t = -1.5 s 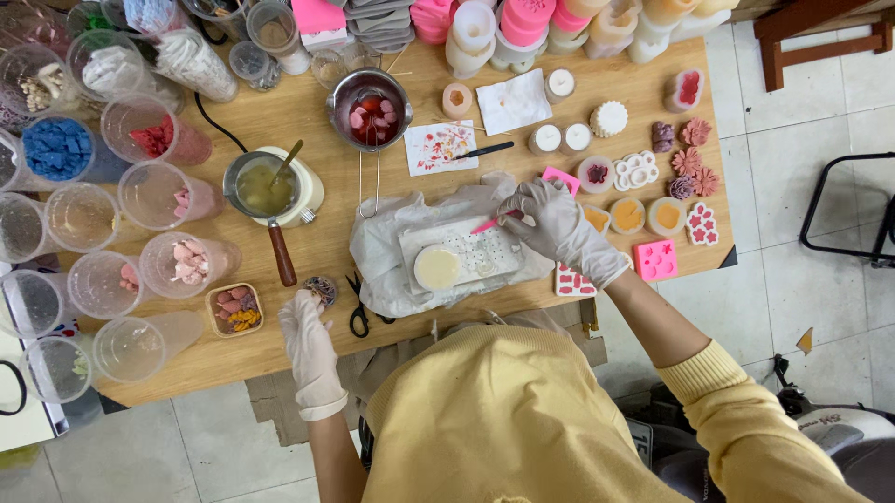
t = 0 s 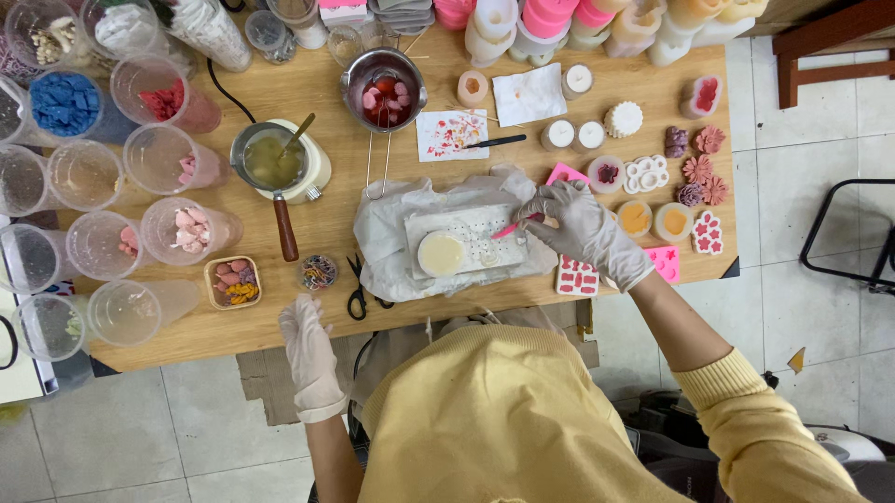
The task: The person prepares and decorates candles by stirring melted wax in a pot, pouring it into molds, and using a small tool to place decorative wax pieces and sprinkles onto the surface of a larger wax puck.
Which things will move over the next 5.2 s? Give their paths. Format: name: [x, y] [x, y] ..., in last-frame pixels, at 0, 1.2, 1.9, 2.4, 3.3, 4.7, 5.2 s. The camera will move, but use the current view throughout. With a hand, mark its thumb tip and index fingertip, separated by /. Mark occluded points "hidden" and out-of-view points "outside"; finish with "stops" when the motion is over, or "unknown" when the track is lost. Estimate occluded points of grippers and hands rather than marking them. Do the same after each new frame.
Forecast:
small pink spatula: [510, 229] [474, 209] [499, 234] [525, 258] [499, 286] [289, 175] [303, 181]
steel saucepan with wooden handle: [273, 159] [273, 159] [273, 159] [273, 159] [273, 159] [228, 166] [232, 165]
left hand: [303, 300]/[306, 298] [304, 302]/[308, 302] [314, 290]/[318, 292] [411, 302]/[426, 314] [471, 312]/[492, 289] [287, 223]/[308, 231] [283, 224]/[300, 235]
right hand: [527, 232]/[525, 222] [496, 211]/[492, 200] [517, 240]/[513, 227] [535, 272]/[539, 268] [506, 302]/[505, 306] [313, 194]/[298, 175] [322, 199]/[311, 190]

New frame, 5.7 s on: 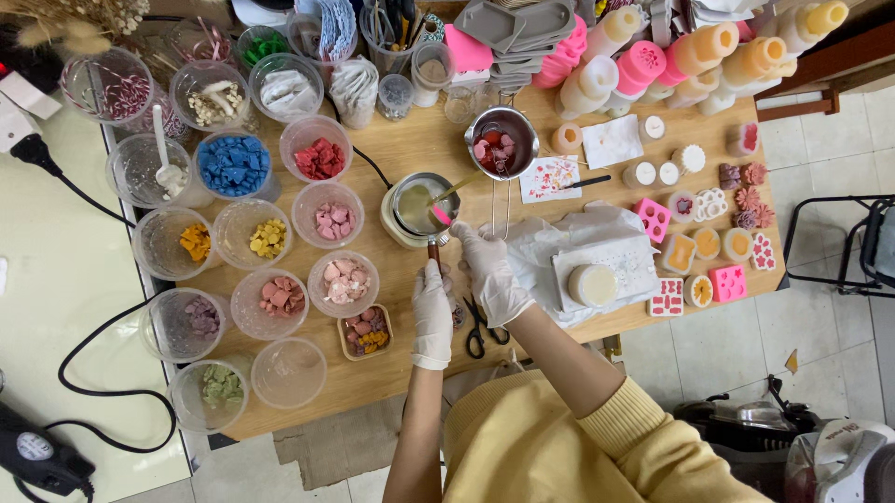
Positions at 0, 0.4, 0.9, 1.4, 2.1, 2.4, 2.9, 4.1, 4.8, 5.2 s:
small pink spatula: [443, 217] [466, 218] [445, 217] [473, 239] [445, 225] [463, 252] [659, 266] [633, 292] [644, 291] [631, 296]
left hand: [431, 262]/[445, 271] [433, 262]/[450, 272] [432, 263]/[448, 274] [433, 263]/[449, 274] [432, 266]/[446, 276] [429, 264]/[445, 274] [391, 288]/[402, 291] [436, 303]/[424, 298] [460, 293]/[448, 287] [467, 290]/[457, 281]
right hand: [455, 225]/[469, 238] [477, 231]/[478, 234] [459, 226]/[462, 237] [485, 242]/[488, 253] [455, 234]/[463, 243] [477, 254]/[479, 271] [674, 276]/[670, 281] [646, 302]/[643, 300] [656, 301]/[654, 299] [643, 307]/[643, 305]

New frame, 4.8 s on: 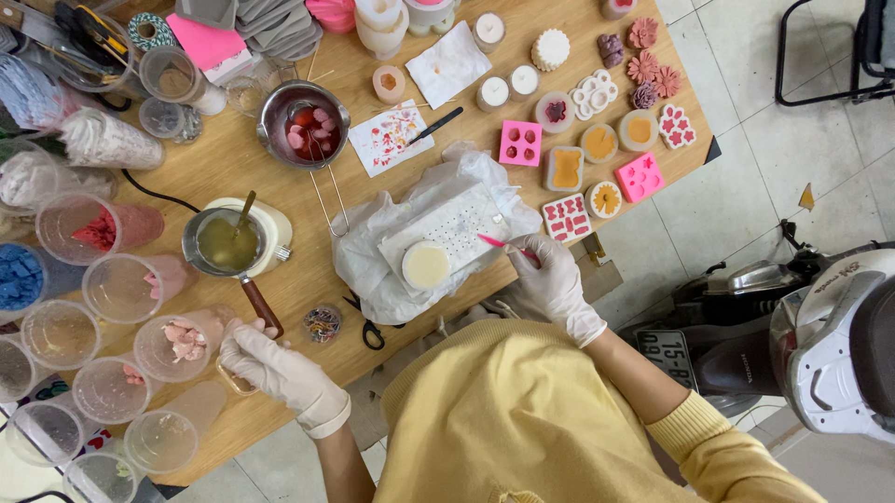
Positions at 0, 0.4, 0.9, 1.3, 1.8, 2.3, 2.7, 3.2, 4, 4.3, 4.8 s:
small pink spatula: [498, 243] [485, 252] [478, 252] [472, 257] [471, 254] [481, 223] [494, 205] [483, 230] [473, 263] [475, 269] [476, 276]
left hand: [242, 332]/[243, 322] [247, 327]/[249, 314] [249, 327]/[252, 315] [250, 327]/[252, 315] [252, 328]/[250, 316] [258, 328]/[254, 315] [312, 268]/[312, 256] [462, 171]/[455, 176] [482, 160]/[467, 164] [480, 164]/[468, 160] [420, 148]/[415, 155]
right hand: [511, 252]/[512, 247] [500, 262]/[502, 258] [491, 260]/[495, 257] [484, 263]/[490, 260] [486, 261]/[488, 255] [493, 231]/[496, 228] [504, 214]/[509, 210] [499, 237]/[500, 233] [489, 265]/[491, 259] [487, 272]/[490, 272] [488, 282]/[490, 279]

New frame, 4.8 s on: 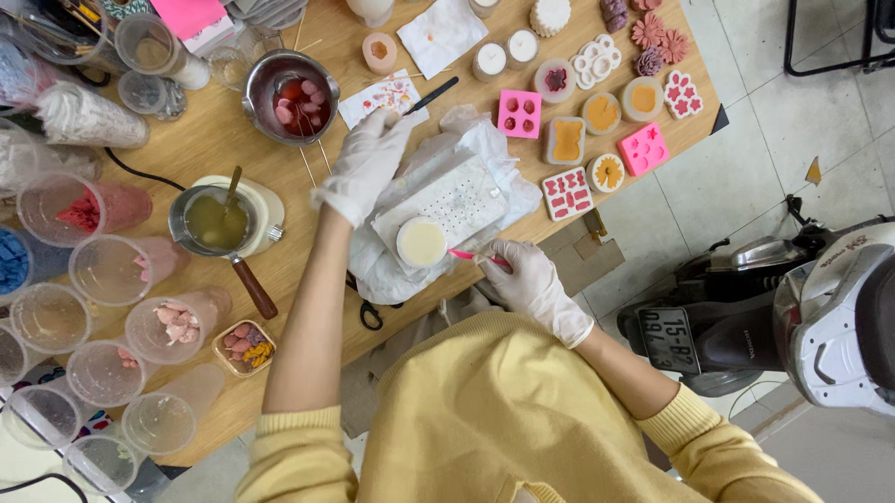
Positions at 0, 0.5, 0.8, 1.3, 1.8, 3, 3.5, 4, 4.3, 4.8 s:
small pink spatula: [467, 256] [466, 208] [414, 200] [221, 211] [254, 200] [439, 209] [430, 230] stops
steel saucepan with wooden handle: [215, 221] [215, 221] [215, 221] [204, 208] [201, 215] [196, 227] stops
left hand: [406, 120]/[402, 128] [323, 242]/[334, 235] [244, 314]/[203, 320] [251, 274]/[228, 269] [250, 281]/[233, 278] [398, 297]/[351, 280] [408, 287]/[361, 271] [406, 291]/[373, 271] [403, 293]/[373, 276] [411, 287]/[382, 267]
right hand: [479, 262]/[482, 258] [484, 211]/[476, 215] [440, 203]/[436, 204] [253, 205]/[226, 203] [292, 192]/[262, 187] [453, 214]/[456, 207] [446, 235]/[456, 236] [448, 236]/[454, 239] [449, 236]/[453, 238] [455, 238]/[451, 238]

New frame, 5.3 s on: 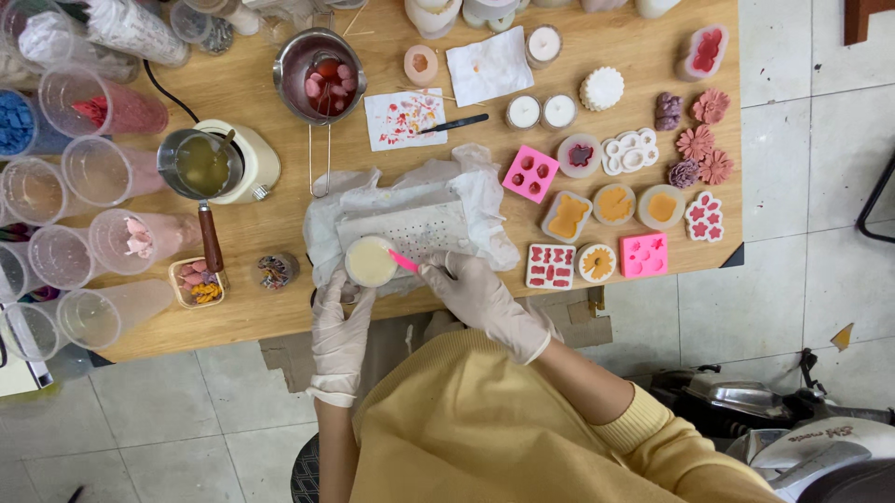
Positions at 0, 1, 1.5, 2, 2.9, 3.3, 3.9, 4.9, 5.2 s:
small pink spatula: [406, 263] [211, 154] [255, 148] [259, 156] [291, 153] [391, 192] [419, 211] [418, 235] [415, 245]
steel saucepan with wooden handle: [199, 165] [208, 146] [206, 142] [214, 147] [232, 146] [204, 141] stops
left hand: [372, 290]/[349, 261] [234, 214]/[243, 208] [237, 208]/[261, 211] [238, 203]/[252, 202] [262, 202]/[278, 204] [207, 205]/[195, 202] [189, 229]/[174, 218] [206, 221]/[191, 207] [205, 220]/[193, 206]
right hand: [424, 270]/[420, 270] [238, 162]/[225, 151] [296, 173]/[265, 154] [284, 164]/[289, 160] [308, 153]/[322, 153] [414, 197]/[408, 179] [435, 219]/[435, 205] [432, 251]/[438, 240] [427, 261]/[430, 255]

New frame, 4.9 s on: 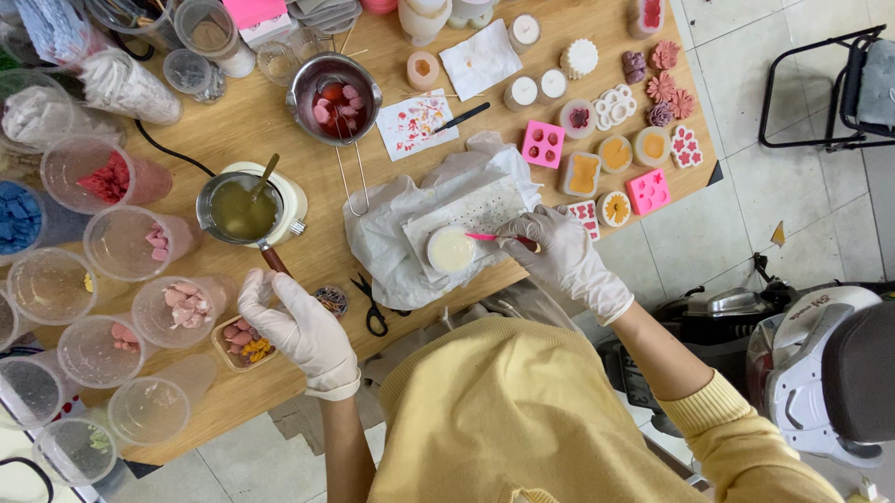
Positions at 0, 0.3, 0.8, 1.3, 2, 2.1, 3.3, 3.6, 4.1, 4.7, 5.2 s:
small pink spatula: [487, 238] [486, 247] [470, 265] [469, 261] [295, 210] [294, 212] [286, 196] [289, 200] [254, 234] [271, 212] [419, 247]
steel saucepan with wooden handle: [240, 207] [240, 207] [240, 207] [240, 207] [270, 198] [269, 198] [265, 199] [264, 199] [271, 198] [265, 200] [258, 210]
left hand: [282, 282]/[260, 274] [282, 281]/[261, 272] [278, 282]/[261, 274] [260, 285]/[224, 288] [299, 254]/[316, 255] [299, 254]/[316, 256] [292, 253]/[311, 256] [289, 255]/[309, 258] [298, 253]/[314, 256] [294, 256]/[312, 259] [281, 264]/[300, 263]
right hand: [504, 248]/[506, 237] [502, 257]/[502, 252] [489, 280]/[490, 274] [492, 266]/[481, 280] [305, 215]/[316, 224] [305, 216]/[317, 225] [300, 206]/[307, 207] [303, 210]/[317, 209] [281, 243]/[275, 233] [290, 223]/[301, 224] [445, 255]/[441, 252]

